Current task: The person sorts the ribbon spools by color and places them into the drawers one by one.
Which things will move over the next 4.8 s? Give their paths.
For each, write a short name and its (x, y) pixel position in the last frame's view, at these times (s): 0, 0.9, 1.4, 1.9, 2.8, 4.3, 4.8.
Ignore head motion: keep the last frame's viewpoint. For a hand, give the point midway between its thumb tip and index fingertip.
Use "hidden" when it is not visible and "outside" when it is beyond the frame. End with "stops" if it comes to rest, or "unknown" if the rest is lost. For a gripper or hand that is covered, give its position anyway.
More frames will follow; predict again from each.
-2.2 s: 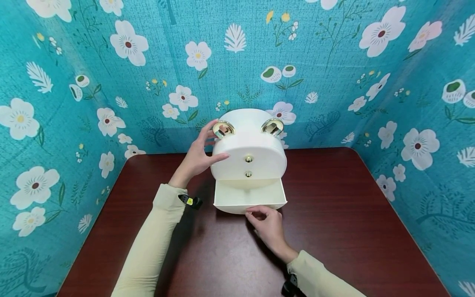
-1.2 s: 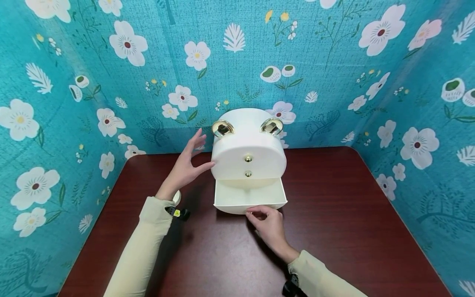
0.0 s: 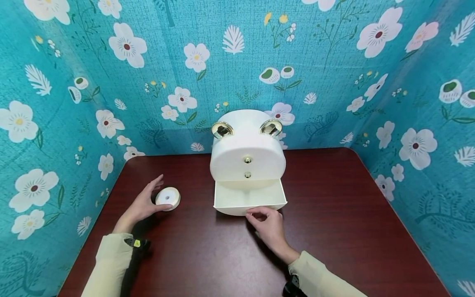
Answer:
cream ribbon spool: (168, 199) (169, 198) (168, 198) (169, 198) (178, 194) (211, 195) (215, 195)
left hand: (171, 190) (174, 195) (173, 197) (173, 199) (182, 196) (215, 196) (221, 196)

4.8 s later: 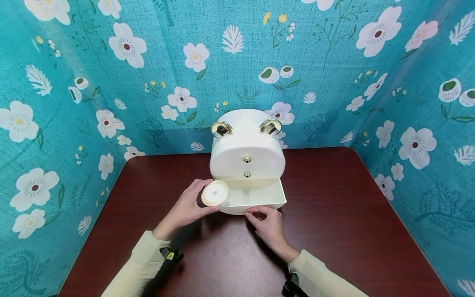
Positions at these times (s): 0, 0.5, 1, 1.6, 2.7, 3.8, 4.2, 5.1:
cream ribbon spool: (215, 194) (220, 194) (224, 193) (225, 193) (251, 194) stops
left hand: (221, 195) (225, 195) (228, 195) (229, 194) (226, 194) (210, 157) (216, 144) (225, 138)

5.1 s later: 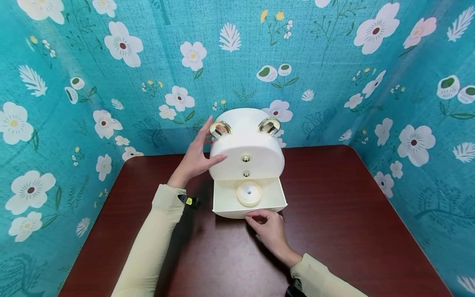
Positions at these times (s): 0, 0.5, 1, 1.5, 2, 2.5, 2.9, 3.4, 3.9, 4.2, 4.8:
white organizer drawer: (250, 203) (250, 203) (250, 203) (250, 202) (249, 199) (249, 195) (248, 193) (247, 191) stops
right hand: (250, 217) (251, 217) (251, 217) (251, 215) (250, 212) (249, 207) (248, 205) (248, 201) (248, 199) stops

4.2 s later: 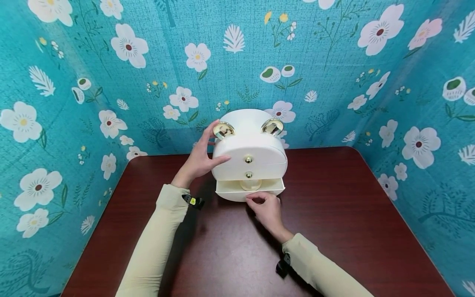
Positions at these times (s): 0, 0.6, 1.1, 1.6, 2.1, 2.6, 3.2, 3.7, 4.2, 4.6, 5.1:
right hand: (250, 198) (250, 197) (250, 195) (250, 193) (250, 190) stops

